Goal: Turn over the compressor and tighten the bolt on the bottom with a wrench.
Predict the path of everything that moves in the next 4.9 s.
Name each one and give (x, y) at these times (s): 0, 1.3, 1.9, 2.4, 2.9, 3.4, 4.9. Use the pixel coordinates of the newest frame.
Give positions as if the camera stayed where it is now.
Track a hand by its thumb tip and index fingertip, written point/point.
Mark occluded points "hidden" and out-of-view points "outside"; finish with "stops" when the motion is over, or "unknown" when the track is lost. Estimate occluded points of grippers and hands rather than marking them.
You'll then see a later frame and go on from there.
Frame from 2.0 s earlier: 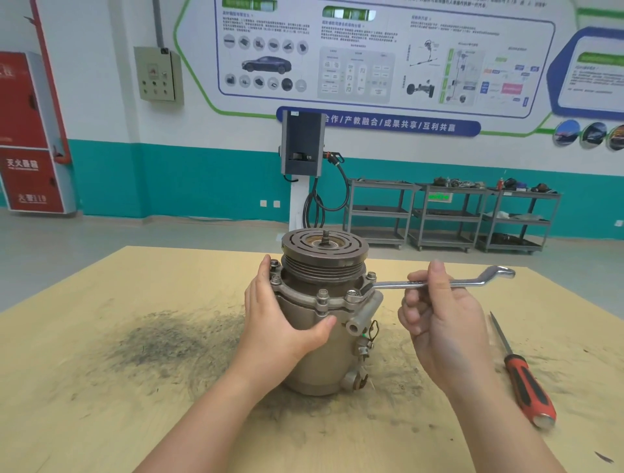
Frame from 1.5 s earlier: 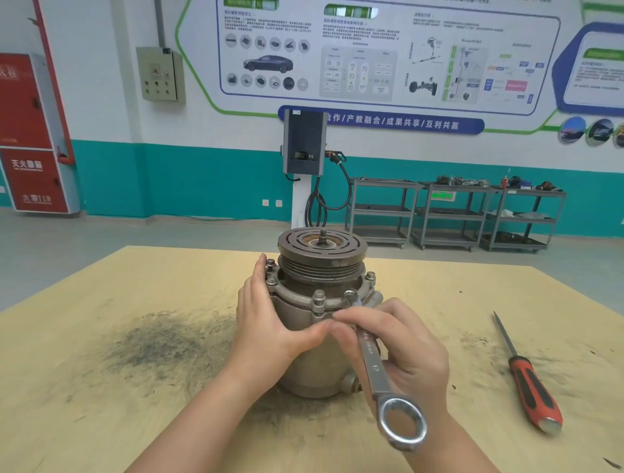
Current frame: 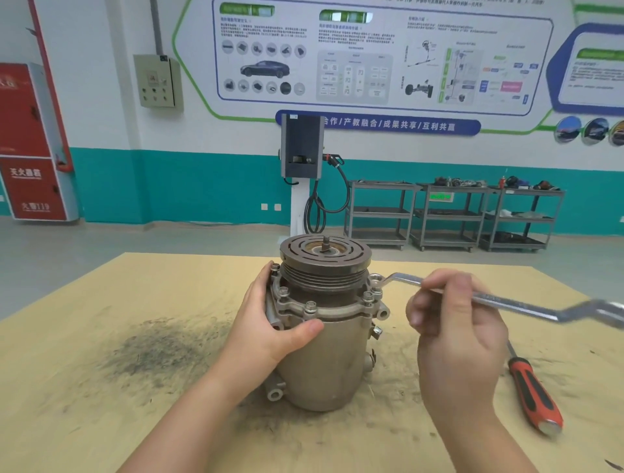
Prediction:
silver offset ring wrench: (487, 299) (453, 294) (485, 299) (469, 307) (477, 293) (402, 355) (453, 289)
left hand: (326, 327)/(281, 256) (326, 321)/(280, 256) (324, 321)/(278, 254) (326, 321)/(281, 254) (325, 324)/(279, 255) (327, 322)/(280, 254) (310, 319)/(282, 253)
right hand: (468, 266)/(424, 286) (434, 278)/(426, 288) (466, 267)/(425, 291) (431, 275)/(402, 298) (461, 266)/(427, 287) (367, 319)/(351, 322) (438, 267)/(417, 283)

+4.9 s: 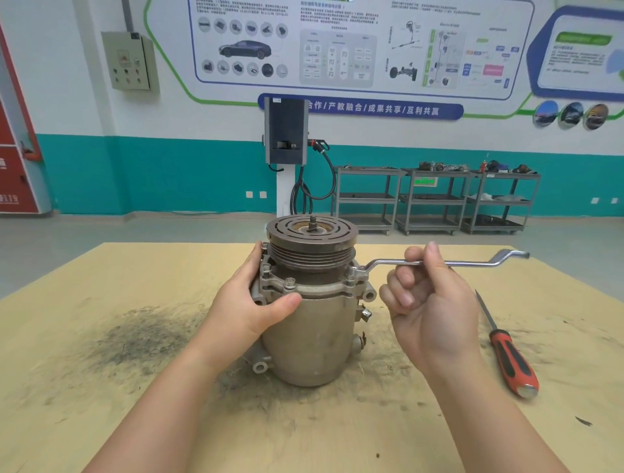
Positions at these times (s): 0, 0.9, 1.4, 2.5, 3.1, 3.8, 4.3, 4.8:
silver offset ring wrench: (441, 263) (467, 282) (441, 265) (448, 297) (443, 267) (472, 283) (447, 264) (470, 291)
right hand: (426, 243)/(406, 259) (415, 252)/(384, 271) (410, 249)/(400, 268) (406, 264)/(378, 284) (417, 246)/(399, 266) (448, 247)/(402, 272) (412, 240)/(401, 267) (434, 252)/(389, 276)

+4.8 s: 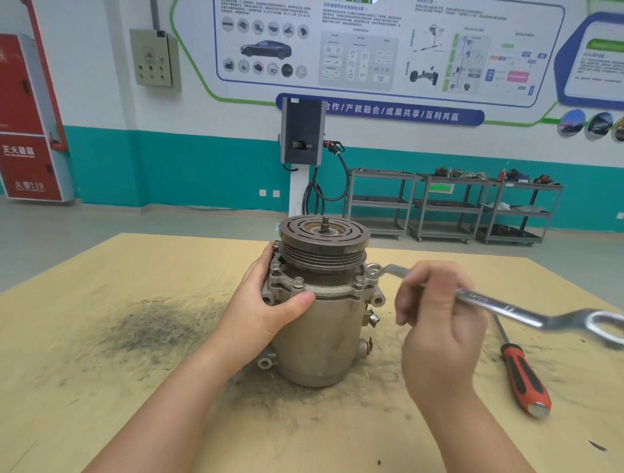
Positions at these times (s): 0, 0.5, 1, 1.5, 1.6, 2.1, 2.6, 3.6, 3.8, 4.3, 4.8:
silver offset ring wrench: (483, 302) (447, 272) (398, 336) (457, 274) (449, 272) (457, 323) (447, 274) (460, 282) (450, 276) (463, 283) (446, 320)
right hand: (448, 260)/(400, 282) (422, 254)/(414, 270) (364, 285)/(354, 298) (429, 251)/(413, 273) (425, 254)/(415, 273) (408, 273)/(372, 287) (431, 249)/(411, 268) (422, 255)/(409, 272) (418, 258)/(407, 269) (458, 257)/(424, 277) (399, 278)/(374, 286)

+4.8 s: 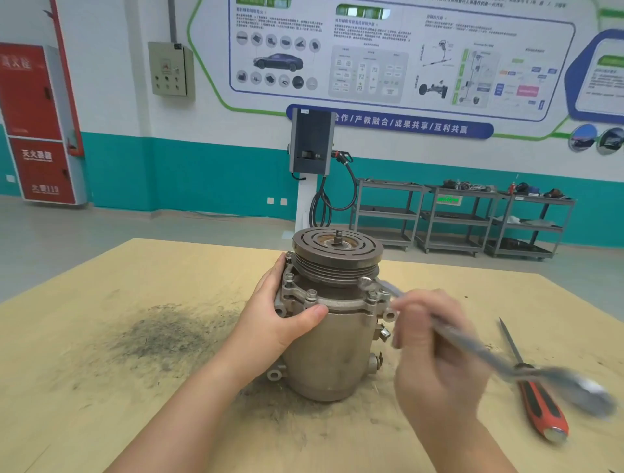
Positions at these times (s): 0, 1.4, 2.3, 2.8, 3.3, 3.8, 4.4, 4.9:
silver offset ring wrench: (463, 340) (464, 345) (371, 367) (471, 298) (460, 294) (361, 368) (460, 295) (420, 358)
right hand: (416, 296)/(390, 303) (414, 294)/(383, 310) (345, 320)/(353, 324) (463, 270)/(433, 291) (455, 267)/(432, 286) (332, 334)/(345, 321) (449, 273)/(432, 291) (381, 309)/(364, 311)

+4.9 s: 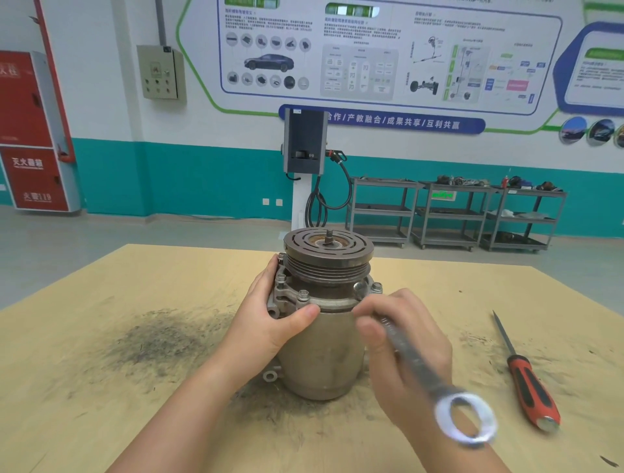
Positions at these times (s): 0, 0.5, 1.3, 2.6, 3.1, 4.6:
silver offset ring wrench: (409, 353) (454, 290) (477, 326) (466, 296) (469, 311) (486, 313)
right hand: (370, 307)/(354, 309) (440, 265)/(414, 283) (428, 282)/(398, 301) (438, 269)/(417, 288) (416, 277)/(391, 302) (454, 272)/(412, 299)

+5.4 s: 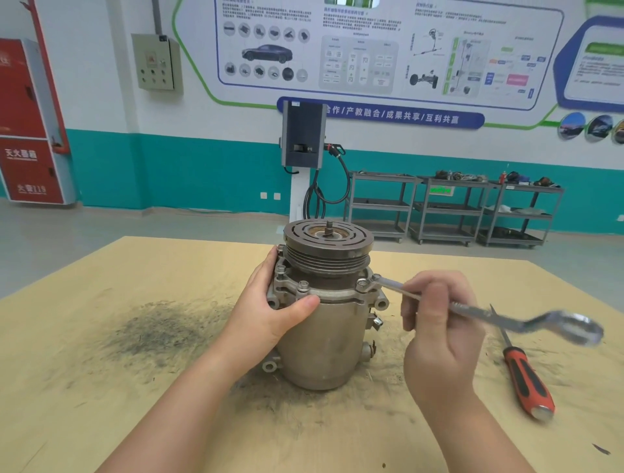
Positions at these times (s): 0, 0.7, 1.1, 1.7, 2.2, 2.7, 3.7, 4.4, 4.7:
silver offset ring wrench: (466, 310) (470, 287) (403, 286) (447, 268) (456, 269) (351, 348) (424, 330) (450, 278) (471, 287)
left hand: (318, 299)/(287, 239) (318, 298)/(289, 239) (342, 304)/(328, 273) (327, 276)/(279, 236) (321, 304)/(273, 238) (320, 304)/(284, 243) (321, 300)/(291, 245) (319, 299)/(291, 246) (319, 299)/(286, 241)
right hand: (439, 271)/(406, 285) (455, 254)/(426, 274) (387, 271)/(382, 285) (435, 254)/(422, 257) (457, 252)/(425, 265) (333, 318)/(339, 308) (389, 291)/(367, 298) (435, 262)/(429, 276) (441, 267)/(416, 289)

